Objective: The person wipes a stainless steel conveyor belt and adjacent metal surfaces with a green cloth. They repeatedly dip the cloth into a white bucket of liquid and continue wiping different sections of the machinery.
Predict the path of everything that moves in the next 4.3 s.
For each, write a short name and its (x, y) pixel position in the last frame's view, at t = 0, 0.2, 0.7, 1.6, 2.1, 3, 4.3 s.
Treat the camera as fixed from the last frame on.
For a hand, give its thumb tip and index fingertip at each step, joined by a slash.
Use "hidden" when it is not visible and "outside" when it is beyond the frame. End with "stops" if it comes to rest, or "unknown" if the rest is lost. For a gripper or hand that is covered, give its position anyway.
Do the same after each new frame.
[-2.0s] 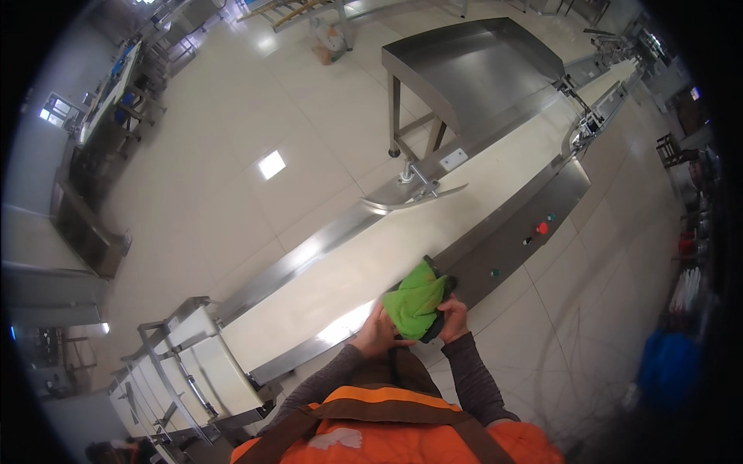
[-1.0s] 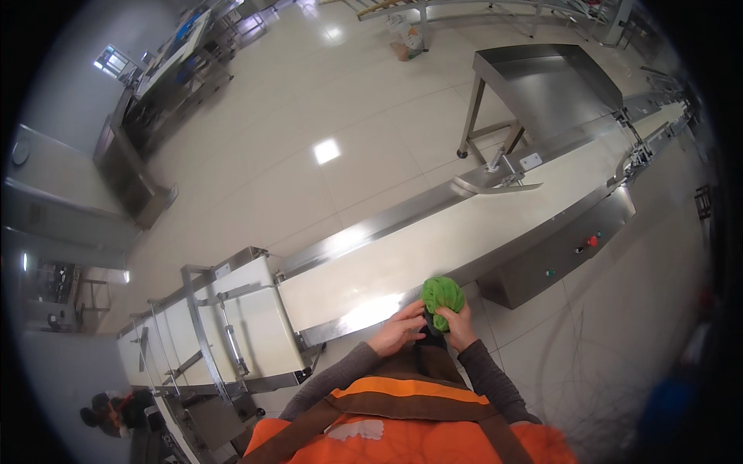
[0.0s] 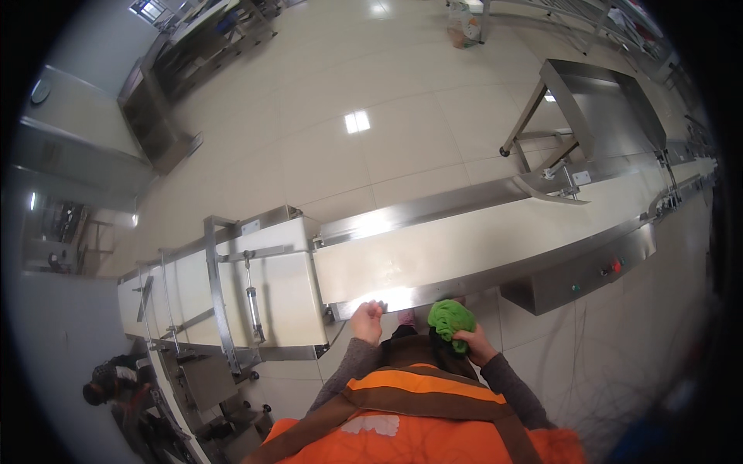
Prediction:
green and dark gray cleaning cloth: (452, 324) (454, 322) (446, 322) (352, 303) (371, 265) (534, 220) (466, 301)
left hand: (368, 302)/(369, 299) (345, 298)/(340, 292) (364, 296)/(376, 283) (361, 285)/(371, 266) (348, 293)/(361, 270) (411, 305)/(416, 275) (494, 353)/(486, 341)
right hand: (454, 336)/(452, 319) (454, 336)/(451, 319) (442, 335)/(440, 314) (365, 303)/(364, 297) (426, 250)/(422, 248) (595, 225)/(599, 220) (506, 349)/(488, 333)

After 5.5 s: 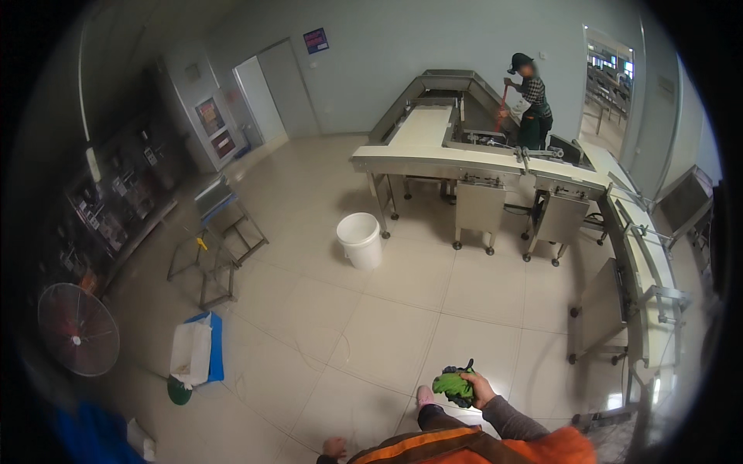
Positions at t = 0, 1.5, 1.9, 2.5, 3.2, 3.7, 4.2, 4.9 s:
green and dark gray cleaning cloth: (454, 386) (362, 258) stops
white plastic bucket: (360, 240) (360, 240) (360, 240) (361, 238) (364, 234) (413, 278) (480, 387) outside
left hand: (348, 446)/(347, 440) (327, 283)/(328, 288) (346, 272)/(358, 277) (333, 252)/(333, 255) (372, 215)/(369, 217) (440, 279)/(437, 279) (492, 363)/(489, 361) outside
right hand: (462, 378)/(458, 374) (364, 237)/(366, 242) (446, 289)/(446, 292) (393, 313)/(393, 320) (302, 358)/(299, 359) (321, 426)/(320, 426) (295, 457)/(295, 454) outside

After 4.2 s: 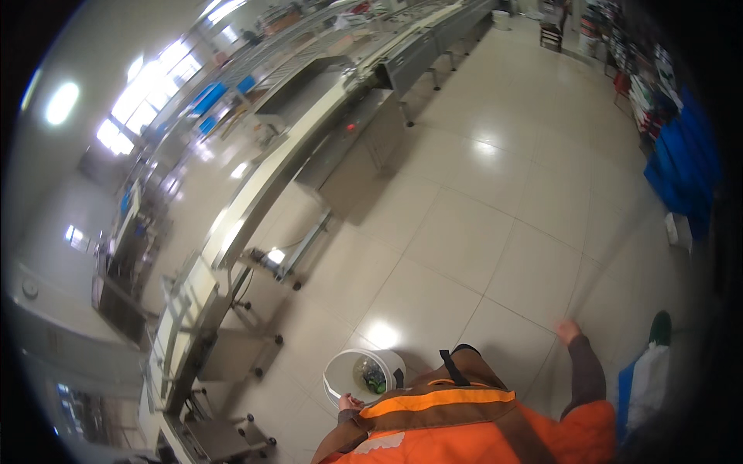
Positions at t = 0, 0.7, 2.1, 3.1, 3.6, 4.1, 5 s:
green and dark gray cleaning cloth: (374, 378) (374, 378) (374, 378) (433, 214) (419, 175) (419, 185) (418, 175)
white plastic bucket: (365, 378) (383, 220) (425, 170) stops
left hand: (346, 394)/(347, 397) (361, 214)/(361, 222) (417, 175)/(421, 191) (412, 177)/(416, 190) (417, 177)/(422, 178) (418, 178)/(416, 184) (413, 174)/(420, 180)
right hand: (555, 328)/(556, 331) (547, 227)/(548, 228) (428, 172)/(428, 173) (435, 204)/(436, 204) (418, 171)/(422, 174) (422, 189)/(421, 188) (418, 175)/(417, 173)

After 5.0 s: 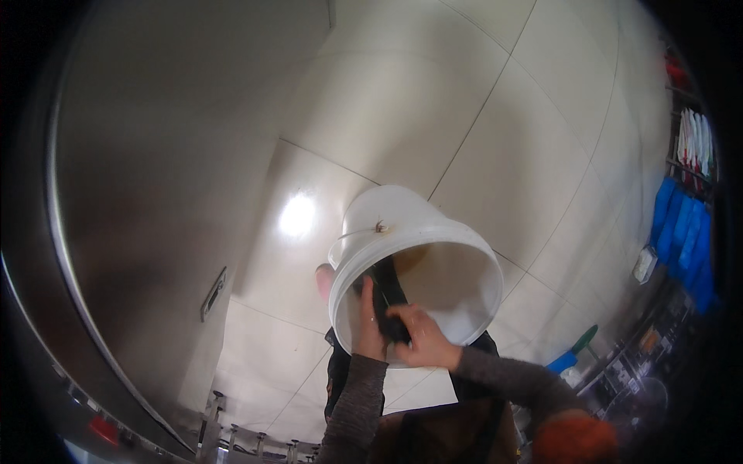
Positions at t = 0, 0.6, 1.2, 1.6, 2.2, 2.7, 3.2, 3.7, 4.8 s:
green and dark gray cleaning cloth: (388, 302) (387, 274) (385, 267) (411, 319) (427, 335) outside (475, 450) (457, 352) outside
left hand: (370, 282)/(385, 275) (380, 287)/(373, 273) (373, 285)/(381, 281) (388, 311)/(396, 300) (416, 347)/(408, 332) outside/(470, 389) (502, 434)/(490, 420) (466, 364)/(457, 345) unknown

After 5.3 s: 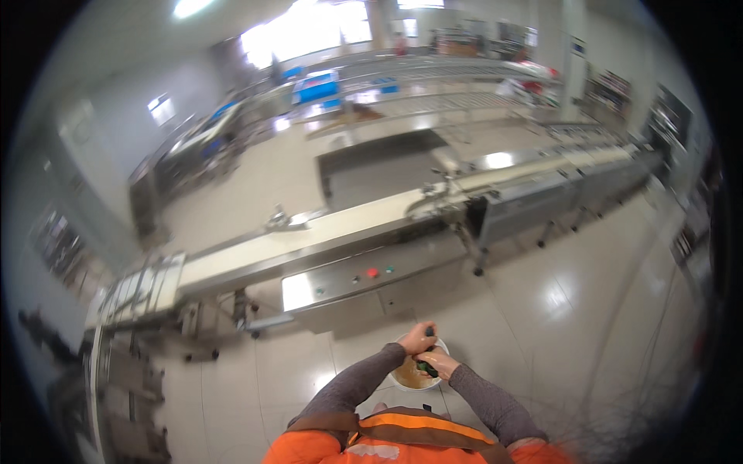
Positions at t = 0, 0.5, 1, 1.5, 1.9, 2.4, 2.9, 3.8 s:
green and dark gray cleaning cloth: (427, 356) (424, 353) (421, 351) (418, 348) (419, 353) (417, 329) (447, 332) (477, 349)
left hand: (434, 339)/(431, 334) (433, 333)/(433, 326) (430, 331)/(428, 326) (428, 336)/(413, 332) (411, 338)/(413, 331) (426, 341)/(436, 326) (439, 323)/(453, 326) (445, 335)/(438, 335)
right hand: (414, 356)/(415, 359) (415, 350)/(415, 340) (412, 351)/(416, 335) (410, 365)/(425, 344) (429, 347)/(427, 351) (429, 320)/(413, 327) (459, 316)/(457, 330) (513, 337)/(507, 339)

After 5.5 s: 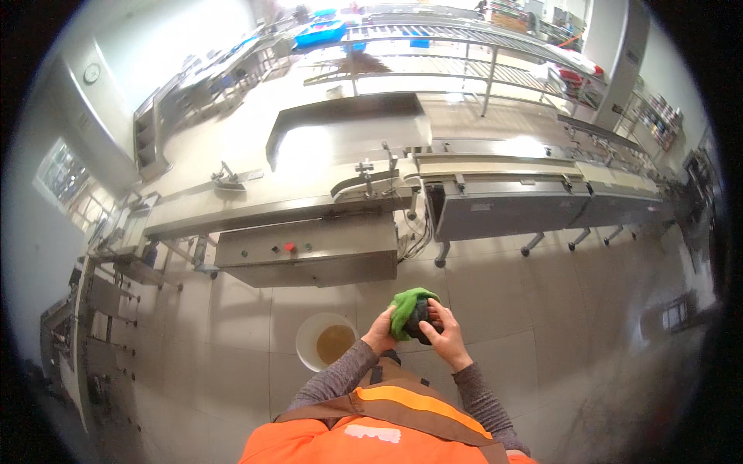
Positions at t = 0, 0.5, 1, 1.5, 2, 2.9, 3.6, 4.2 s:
green and dark gray cleaning cloth: (414, 314) (358, 244) (340, 241) (329, 237) (297, 243) (265, 267) (246, 254) (226, 283)
left hand: (395, 301)/(412, 302) (369, 250)/(353, 236) (350, 243)/(337, 235) (322, 233)/(320, 237) (292, 242)/(292, 242) (263, 272)/(260, 264) (248, 258)/(247, 252) (220, 282)/(218, 282)
right hand: (424, 323)/(432, 303) (436, 277)/(436, 274) (420, 243)/(419, 242) (389, 226)/(388, 227) (367, 218)/(368, 220) (352, 222)/(353, 223) (340, 218)/(340, 219) (350, 215)/(351, 216)

